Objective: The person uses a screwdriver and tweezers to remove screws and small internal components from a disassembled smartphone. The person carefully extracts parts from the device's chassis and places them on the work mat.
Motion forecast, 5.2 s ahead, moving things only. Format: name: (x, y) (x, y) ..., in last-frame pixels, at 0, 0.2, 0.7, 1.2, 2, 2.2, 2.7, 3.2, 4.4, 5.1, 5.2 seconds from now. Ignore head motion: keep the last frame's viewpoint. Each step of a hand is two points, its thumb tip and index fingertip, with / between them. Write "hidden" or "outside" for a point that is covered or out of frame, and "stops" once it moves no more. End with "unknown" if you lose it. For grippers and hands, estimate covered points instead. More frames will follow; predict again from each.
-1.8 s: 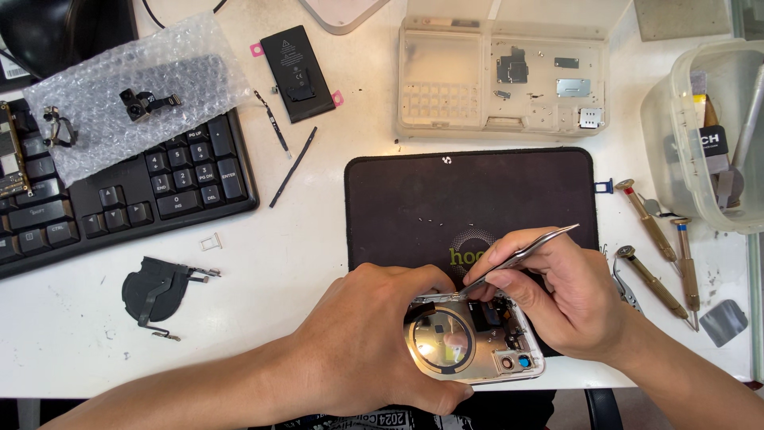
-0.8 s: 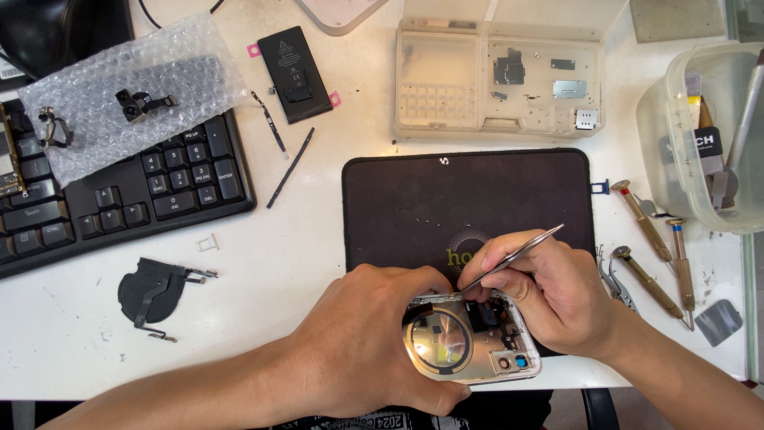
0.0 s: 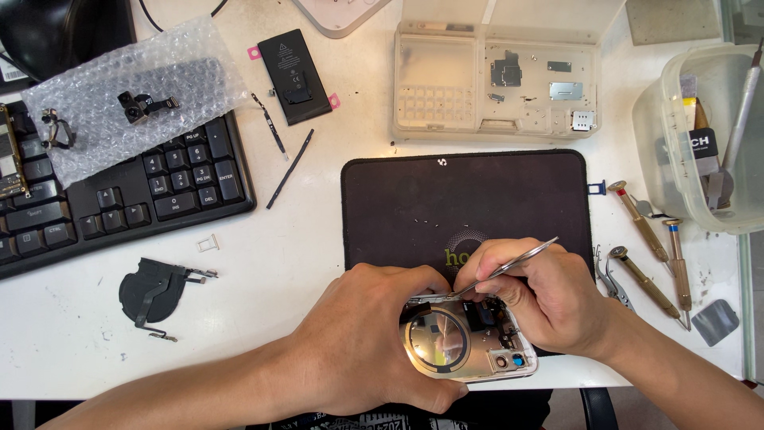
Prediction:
curved metal tweezers: (505, 266) (500, 267) (510, 260) (525, 259) (526, 274) (524, 281) (550, 259) (538, 314) (498, 348) (683, 278) (682, 279)
left hand: (449, 398)/(439, 317) (448, 395)/(438, 320) (451, 398)/(445, 311) (451, 398)/(446, 311) (450, 396)/(443, 310) (450, 395)/(441, 313) (444, 402)/(444, 295) (439, 403)/(429, 294) (443, 397)/(424, 291) (435, 384)/(454, 294) (433, 378)/(456, 295)
right hand: (486, 280)/(482, 268) (482, 277)/(477, 267) (495, 276)/(488, 261) (507, 276)/(500, 259) (506, 283)/(503, 269) (500, 291)/(501, 275) (523, 273)/(527, 247) (489, 318)/(508, 292) (474, 348)/(491, 342) (675, 274)/(688, 250) (659, 276)/(670, 250)

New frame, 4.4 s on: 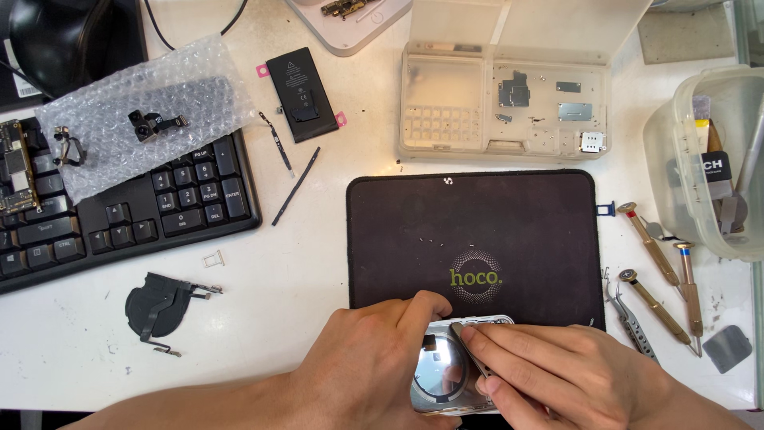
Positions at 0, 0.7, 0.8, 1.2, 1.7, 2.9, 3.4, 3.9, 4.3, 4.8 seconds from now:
opened white smartphone chassis: (444, 367) (458, 358) (453, 358) (449, 353) (444, 344) (423, 328) (440, 328) stops
curved metal tweezers: (507, 380) (700, 317) (699, 319) (659, 327) (636, 343) (678, 370) (627, 340) (600, 325) (602, 314) (579, 301)
left hand: (450, 425)/(433, 314) (442, 412)/(463, 321) (440, 405)/(465, 322) (447, 395)/(461, 322) (445, 399)/(456, 307) (438, 409)/(420, 323) (410, 412)/(386, 355) (168, 371)/(84, 362) (310, 360)/(292, 333) (406, 265)/(411, 243)
right hand: (483, 378)/(500, 373) (692, 312)/(705, 288) (674, 315)/(687, 288) (612, 325)/(617, 297) (574, 330)/(592, 309) (649, 362)/(634, 315) (614, 343)/(633, 319) (596, 323)/(610, 314) (601, 319)/(613, 304) (583, 317)/(594, 295)

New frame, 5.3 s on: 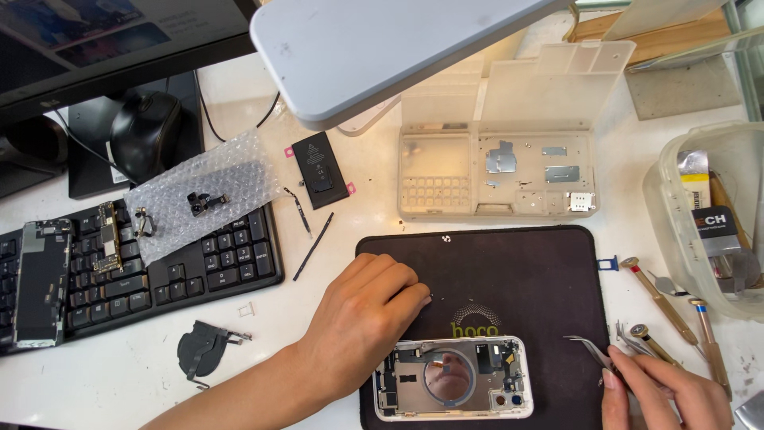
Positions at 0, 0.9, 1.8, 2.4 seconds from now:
left hand: (420, 309)/(421, 298) (415, 311)/(427, 275) (412, 322)/(421, 292) (401, 324)/(418, 294)

